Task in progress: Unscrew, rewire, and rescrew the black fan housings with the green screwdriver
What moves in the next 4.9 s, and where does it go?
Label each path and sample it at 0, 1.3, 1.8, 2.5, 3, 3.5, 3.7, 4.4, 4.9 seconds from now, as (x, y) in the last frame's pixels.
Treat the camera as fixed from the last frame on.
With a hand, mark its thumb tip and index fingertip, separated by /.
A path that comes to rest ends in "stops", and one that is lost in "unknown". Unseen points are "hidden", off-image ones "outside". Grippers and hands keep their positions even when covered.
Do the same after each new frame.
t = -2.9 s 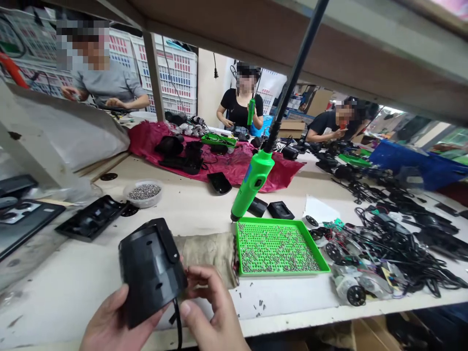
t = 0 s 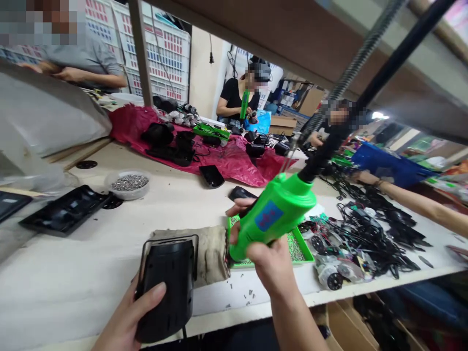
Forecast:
black fan housing with motor and cord: (167, 290) (171, 281) (172, 280) (169, 281) (176, 280) (182, 278) (171, 275) (168, 267) (161, 263)
green electric screwdriver: (271, 216) (291, 240) (303, 237) (320, 234) (298, 241) (271, 250) (321, 271) (320, 265) (301, 254)
left hand: (167, 276)/(163, 255) (183, 269)/(167, 250) (183, 266)/(169, 247) (180, 270)/(166, 252) unknown
right hand: (256, 237)/(239, 207) (276, 255)/(246, 213) unknown

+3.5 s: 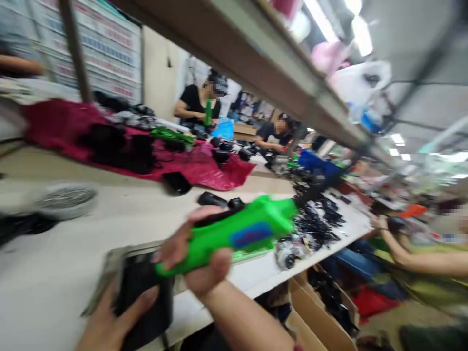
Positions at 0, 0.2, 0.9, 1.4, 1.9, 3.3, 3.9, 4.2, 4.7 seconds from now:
black fan housing with motor and cord: (145, 297) (129, 298) (125, 290) (116, 286) (127, 286) (141, 282) (149, 288) (127, 281) (123, 275)
green electric screwdriver: (230, 237) (249, 242) (256, 238) (252, 236) (246, 242) (212, 275) (198, 283) (223, 277) (174, 180)
left hand: (152, 275)/(141, 263) (133, 282)/(124, 269) (138, 272)/(123, 263) (136, 269)/(117, 257) (145, 267)/(129, 257) (155, 269)/(145, 254) (160, 272)/(156, 263) (123, 262)/(129, 254) (85, 268)/(118, 253)
right hand: (235, 258)/(201, 223) (252, 257)/(221, 222) (247, 266)/(218, 230) (228, 260)/(208, 230) (239, 263)/(211, 237) (229, 308)/(189, 267) (218, 290)/(166, 288) (263, 259)/(225, 237) (123, 301)/(152, 239)

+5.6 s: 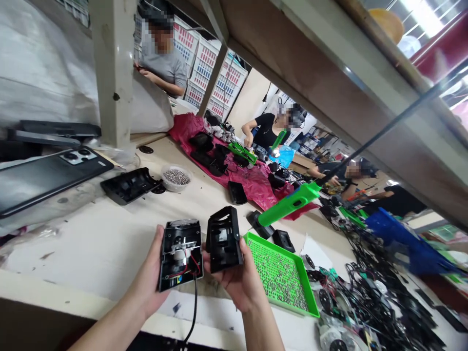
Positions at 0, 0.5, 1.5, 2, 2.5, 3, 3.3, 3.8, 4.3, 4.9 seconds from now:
black fan housing with motor and cord: (181, 254) (168, 255) (165, 262) (168, 260) (167, 261) (173, 268) (174, 266) (172, 265) (171, 261) (182, 262)
black housing cover with bracket: (224, 239) (228, 240) (214, 221) (181, 218) (156, 218) stops
left hand: (169, 229)/(193, 230) (154, 231)/(182, 227) (152, 237)/(181, 233) (153, 235)/(181, 231) (152, 237)/(181, 234) (158, 240)/(182, 235) (157, 241)/(182, 235) (159, 240)/(184, 235) (156, 238)/(183, 233) (163, 234)/(183, 231)
right hand: (240, 237)/(212, 242) (238, 232)/(219, 233) (227, 218)/(212, 221) (197, 235)/(187, 210) (196, 225)/(191, 207) (206, 260)/(199, 250) (201, 268)/(195, 254) (202, 273)/(196, 257) (200, 276)/(194, 261) (195, 295)/(206, 264)

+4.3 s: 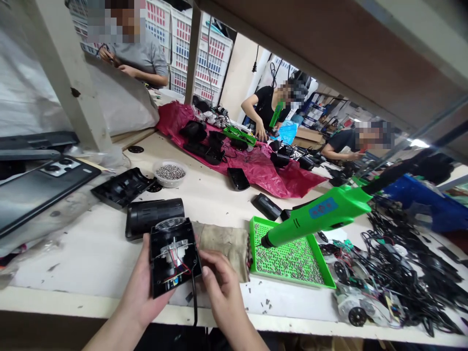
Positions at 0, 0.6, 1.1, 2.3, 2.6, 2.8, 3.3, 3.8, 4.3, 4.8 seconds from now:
black fan housing with motor and cord: (174, 257) (185, 256) (210, 245) (216, 241) stops
left hand: (157, 237)/(184, 227) (162, 232)/(184, 225) (198, 257)/(197, 236) (213, 278)/(218, 259) (199, 272)/(215, 261) (200, 271)/(215, 262) (200, 270)/(216, 262) (206, 268)/(218, 260) (202, 276)/(211, 262) (207, 272)/(214, 261)
right hand: (205, 268)/(197, 254) (202, 287)/(210, 255) (223, 277)/(228, 251) (229, 276)/(222, 266) (235, 249)/(230, 244) (226, 241)/(228, 242) (228, 242)/(229, 245) (228, 243)/(231, 248) (243, 242)/(238, 244) (232, 241)/(230, 247)

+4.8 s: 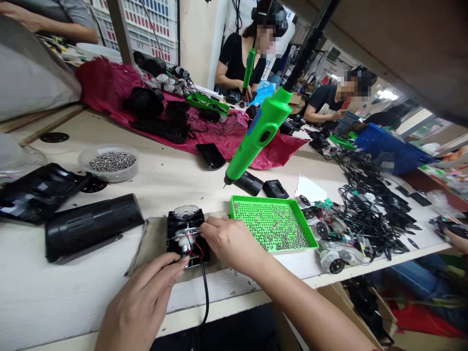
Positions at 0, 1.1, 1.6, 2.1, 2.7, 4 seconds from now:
right hand: (207, 232)/(205, 238) (217, 275)/(201, 268) (218, 269)/(203, 261) (219, 269)/(204, 263) (219, 256)/(213, 247) (220, 234)/(211, 230)

